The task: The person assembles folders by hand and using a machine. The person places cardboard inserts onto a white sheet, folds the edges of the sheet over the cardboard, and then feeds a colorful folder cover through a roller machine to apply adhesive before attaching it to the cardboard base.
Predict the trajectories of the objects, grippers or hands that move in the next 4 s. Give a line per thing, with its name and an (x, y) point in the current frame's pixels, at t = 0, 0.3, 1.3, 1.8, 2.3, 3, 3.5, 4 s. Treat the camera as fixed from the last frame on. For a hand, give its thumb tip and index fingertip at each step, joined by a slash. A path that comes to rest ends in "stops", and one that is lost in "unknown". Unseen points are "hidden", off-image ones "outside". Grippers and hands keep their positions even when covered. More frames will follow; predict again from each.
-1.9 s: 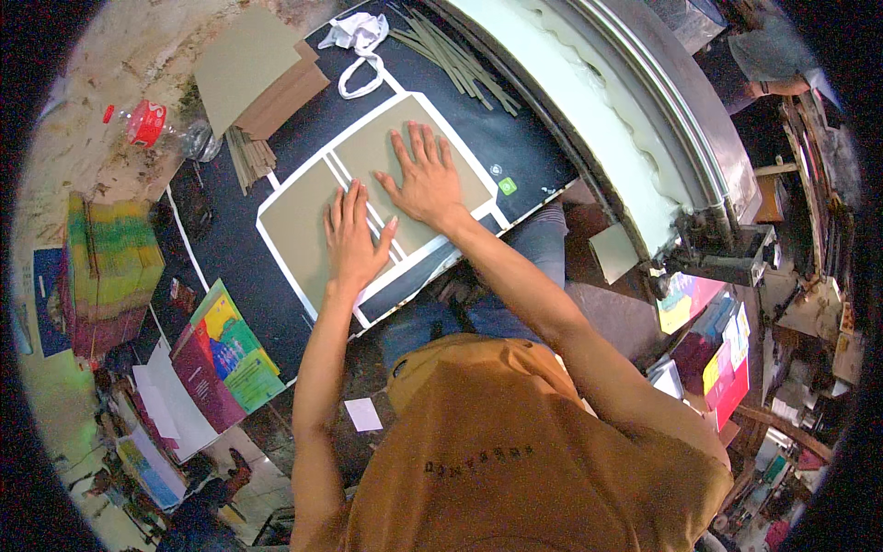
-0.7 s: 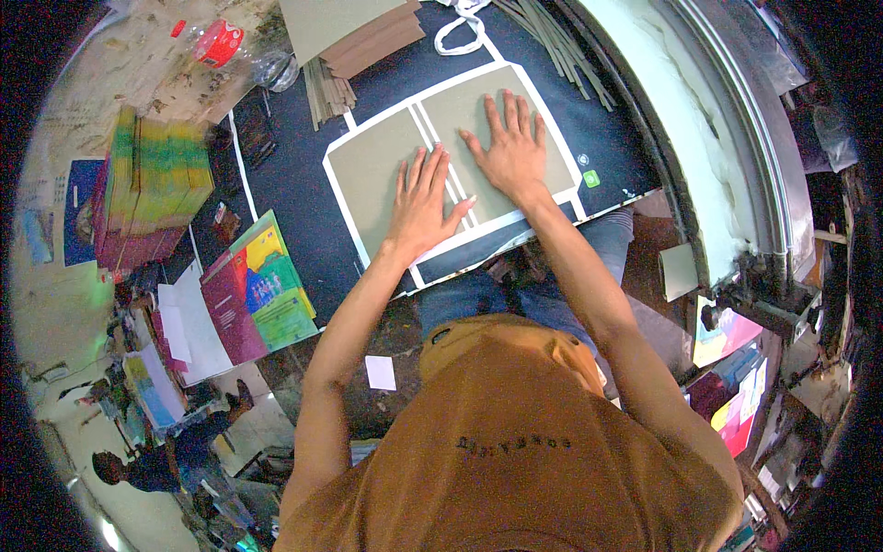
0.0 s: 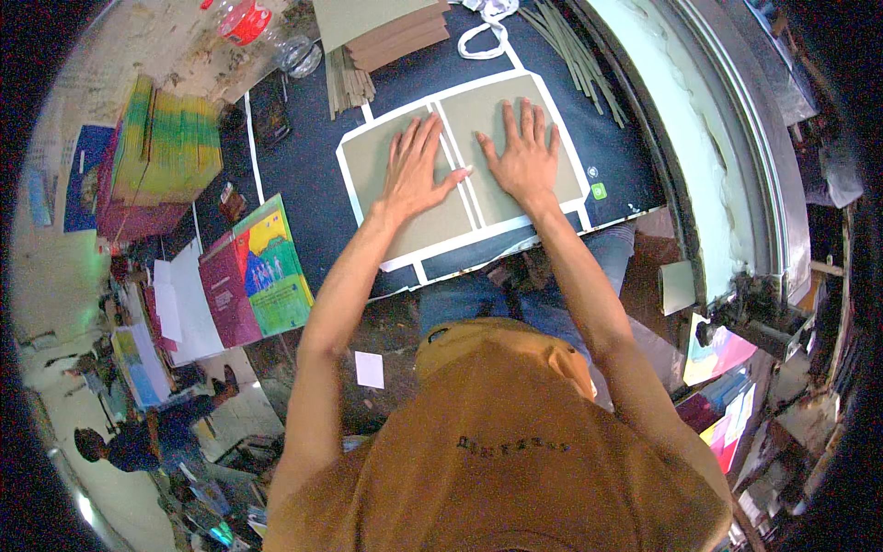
left hand: (466, 173)/(437, 124) (466, 178)/(441, 123) (439, 113)/(420, 85) (437, 117)/(418, 90) (431, 146)/(411, 119) (458, 133)/(434, 96) (404, 162)/(375, 138) (477, 138)/(448, 94)
right hand: (482, 137)/(510, 102) (483, 138)/(511, 102) (472, 99)/(472, 68) (461, 107)/(465, 78) (481, 118)/(499, 80) (476, 120)/(493, 82) (426, 143)/(443, 96) (492, 112)/(512, 75)

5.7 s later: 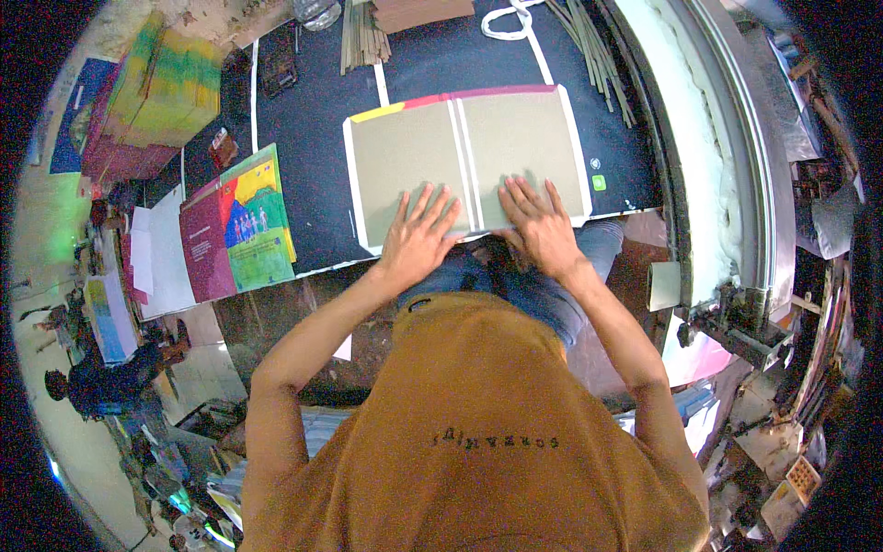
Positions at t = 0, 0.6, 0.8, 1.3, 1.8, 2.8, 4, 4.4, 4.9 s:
colorful folder cover with gray cardboard inserts: (465, 163) (458, 139) (462, 141) (459, 139) (460, 137) (470, 171) (470, 167) (474, 167) (487, 189)
left hand: (458, 239)/(457, 202) (514, 190)/(506, 151) (510, 180)/(505, 153) (462, 181)/(442, 139) (426, 168)/(417, 147) (391, 191)/(343, 182) (347, 169)/(341, 175) (350, 167)/(345, 173) (352, 162)/(363, 172)
right hand: (501, 231)/(503, 190) (547, 197)/(548, 177) (535, 192)/(539, 165) (502, 152)/(515, 119) (497, 156)/(522, 114) (510, 139)/(550, 95) (425, 84)/(425, 65) (424, 86)/(424, 60) (431, 107)/(444, 68)

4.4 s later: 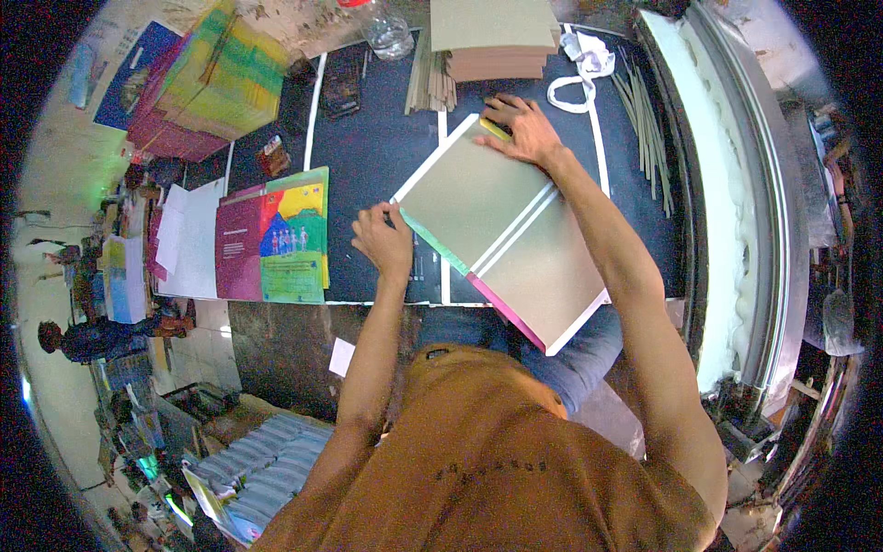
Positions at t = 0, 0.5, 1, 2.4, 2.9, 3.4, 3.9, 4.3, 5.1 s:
colorful folder cover with gray cardboard inserts: (513, 232) (522, 255) (526, 258) (519, 270) (525, 263) (506, 239) (519, 271) stops
left hand: (396, 209)/(389, 212) (400, 207)/(408, 216) (496, 207)/(464, 193) (465, 223)/(435, 195) (433, 170)/(415, 147) (476, 189)/(446, 195) (497, 197)/(454, 162) (492, 207)/(466, 161) (471, 159)/(463, 155)
right hand: (480, 143)/(484, 115) (483, 165)/(502, 128) (480, 174)/(475, 121) (491, 173)/(497, 144) (518, 237)/(552, 200) (519, 232)/(540, 194) (558, 208)/(612, 189) (554, 211)/(600, 183) (575, 192)/(600, 179)

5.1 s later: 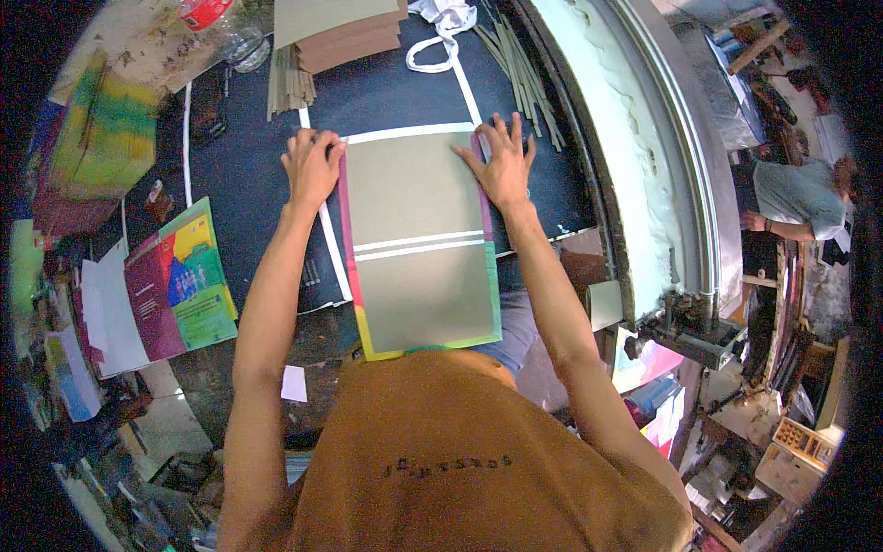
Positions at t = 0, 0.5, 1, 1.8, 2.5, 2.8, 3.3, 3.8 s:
left hand: (344, 146)/(336, 144) (350, 124)/(349, 153) (431, 185)/(408, 154) (368, 198)/(326, 175) (340, 165)/(327, 162) (326, 152)/(347, 149) (333, 150)/(344, 152) (431, 176)/(413, 139)
right hand: (456, 150)/(481, 130) (440, 163)/(480, 122) (436, 163)/(467, 115) (439, 168)/(463, 125) (438, 164)/(467, 121) (440, 164)/(472, 122) unknown

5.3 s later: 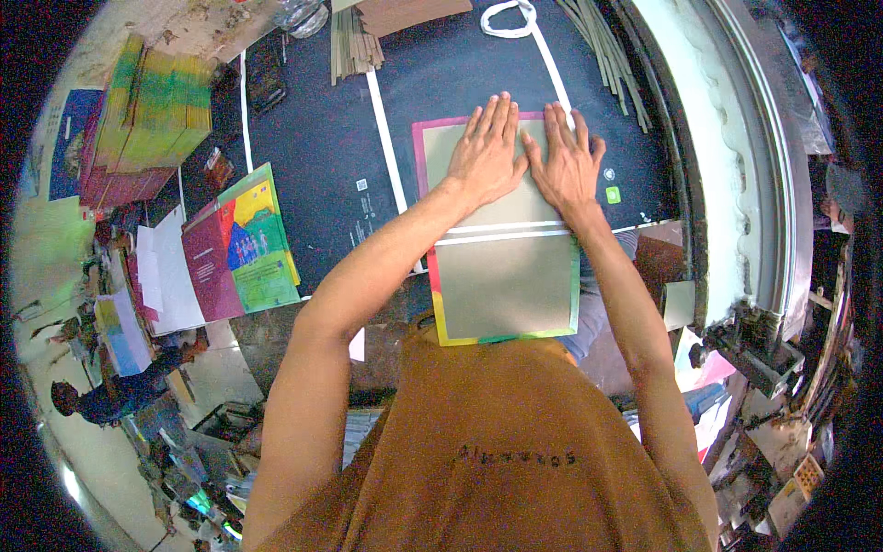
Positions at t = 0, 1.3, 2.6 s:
colorful folder cover with gray cardboard inserts: (504, 230) (468, 143) (450, 170)
left hand: (525, 156)/(505, 104) (285, 101)/(287, 77) (370, 224)/(346, 213)
right hand: (525, 139)/(547, 110) (621, 253)/(634, 222) (511, 210)/(522, 203)

